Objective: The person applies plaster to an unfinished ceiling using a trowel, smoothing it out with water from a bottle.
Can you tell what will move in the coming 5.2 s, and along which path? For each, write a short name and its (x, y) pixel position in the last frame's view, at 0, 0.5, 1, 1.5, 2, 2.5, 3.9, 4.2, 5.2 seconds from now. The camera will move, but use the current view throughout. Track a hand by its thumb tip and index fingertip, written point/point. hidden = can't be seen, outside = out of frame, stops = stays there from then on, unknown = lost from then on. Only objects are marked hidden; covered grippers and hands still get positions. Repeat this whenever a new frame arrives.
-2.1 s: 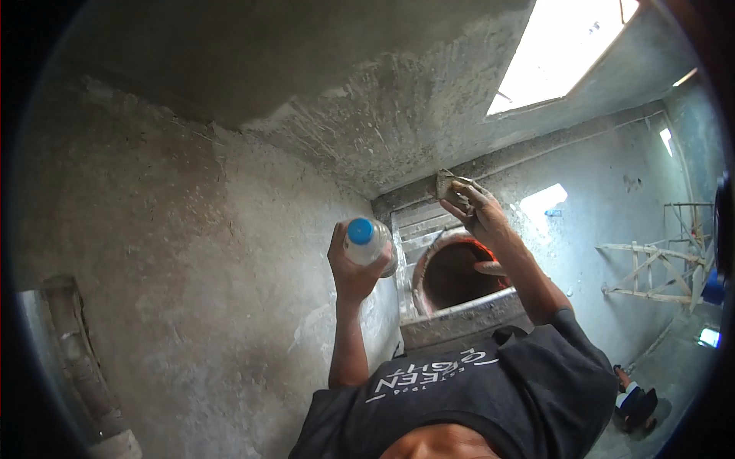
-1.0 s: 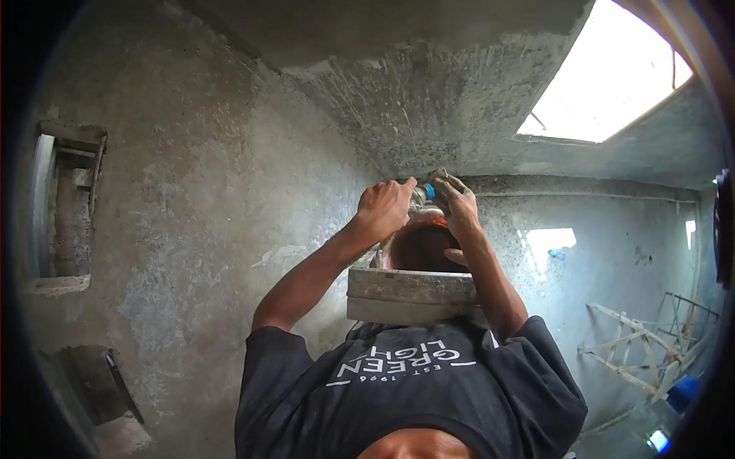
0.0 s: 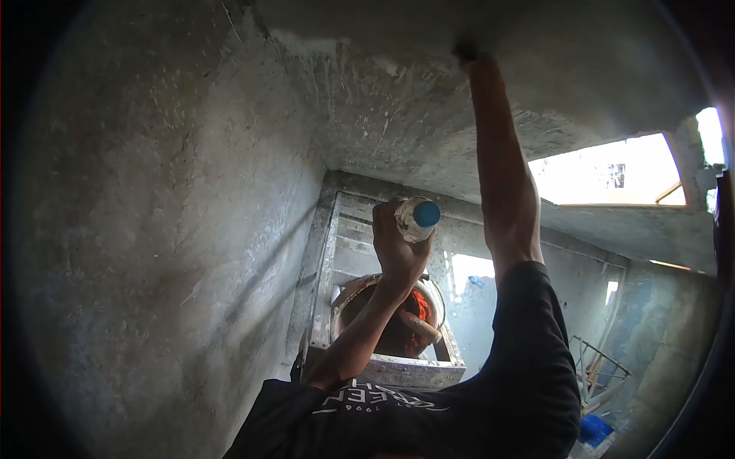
small cement-covered smoothing pad: (465, 52) (470, 45) (472, 44) (447, 61) (460, 68) (519, 48) (539, 39) (536, 76) (480, 83)
right hand: (475, 32)/(461, 24) (484, 29)/(471, 19) (484, 26)/(471, 15) (457, 39)/(447, 28) (465, 46)/(455, 35) (522, 33)/(513, 19) (539, 29)/(532, 20) (530, 66)/(536, 62) (484, 80)/(482, 74)

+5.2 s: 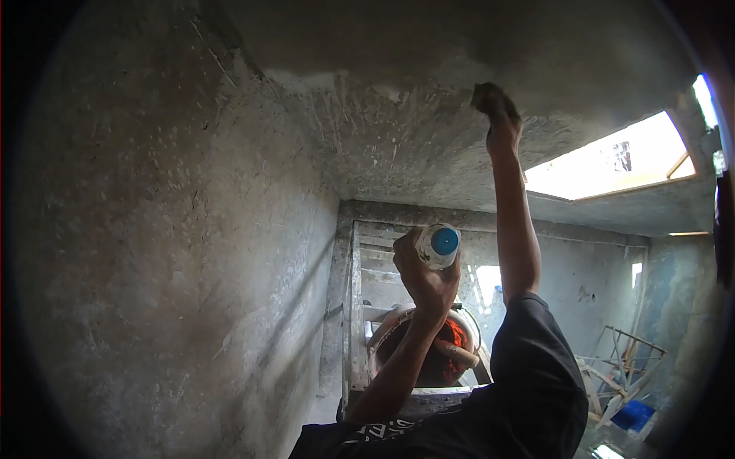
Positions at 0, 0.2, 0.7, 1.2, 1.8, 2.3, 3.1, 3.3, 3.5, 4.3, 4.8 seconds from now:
small cement-covered smoothing pad: (486, 98) (525, 69) (430, 79) (428, 61) (407, 69) (402, 59) (440, 44) (445, 38) (410, 50) (386, 80) (408, 55)
right hand: (490, 95)/(486, 88) (514, 70)/(518, 62) (439, 86)/(433, 72) (442, 73)/(434, 58) (423, 75)/(411, 64) (408, 68)/(397, 58) (440, 43)/(442, 36) (447, 42)/(447, 33) (412, 63)/(404, 53) (396, 93)/(381, 82) (414, 71)/(404, 58)

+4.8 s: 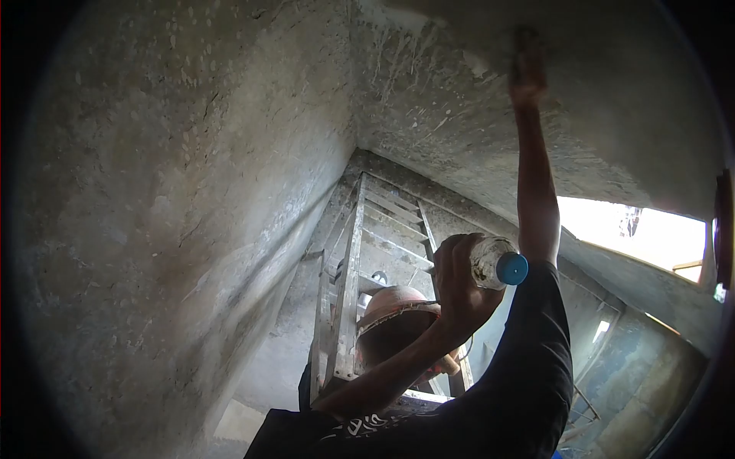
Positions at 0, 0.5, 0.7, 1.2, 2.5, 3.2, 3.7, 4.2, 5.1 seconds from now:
clear plastic water bottle with blue cap: (491, 263) (495, 265) (494, 266) (495, 266) (494, 266) (498, 266) (499, 266) (497, 266) (505, 272)
small cement-covered smoothing pad: (525, 41) (552, 47) (489, 84) (502, 70) (469, 63) (508, 25) (462, 42) (435, 63) (514, 270)
left hand: (495, 265)/(478, 234) (500, 271)/(481, 237) (498, 267)/(481, 236) (500, 268)/(482, 238) (501, 266)/(483, 238) (503, 268)/(483, 238) (504, 267)/(483, 237) (508, 264)/(479, 236) (520, 274)/(503, 249)
right hand: (522, 59)/(521, 42) (539, 63)/(534, 43) (498, 91)/(485, 75) (506, 86)/(495, 69) (474, 78)/(462, 56) (501, 36)/(500, 20) (465, 58)/(448, 40) (440, 70)/(419, 56) (512, 272)/(511, 262)

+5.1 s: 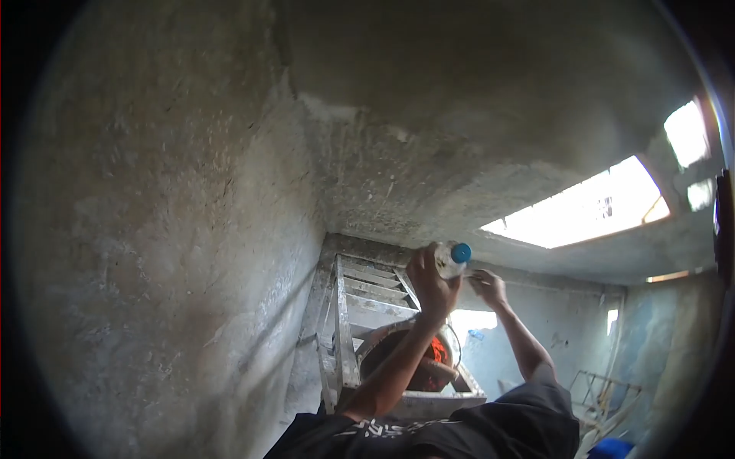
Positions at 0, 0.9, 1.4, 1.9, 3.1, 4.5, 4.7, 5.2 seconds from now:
clear plastic water bottle with blue cap: (447, 262) (458, 335) (432, 341) (443, 332) (440, 327) (368, 271) (363, 269) (357, 272)
small cement-covered smoothing pad: (477, 279) (490, 326) (481, 331) (485, 320) (491, 323) (443, 264) (446, 220) (496, 180)
left hand: (461, 261)/(436, 244) (466, 344)/(481, 313) (459, 337)/(463, 324) (470, 326)/(477, 316) (462, 328)/(467, 284) (379, 280)/(370, 258) (375, 278)/(365, 257) (369, 280)/(359, 259)
right hand: (474, 280)/(472, 273) (500, 316)/(491, 309) (492, 322)/(482, 314) (478, 317)/(477, 306) (481, 324)/(487, 318) (439, 259)/(436, 260) (437, 218)/(440, 216) (499, 181)/(494, 171)

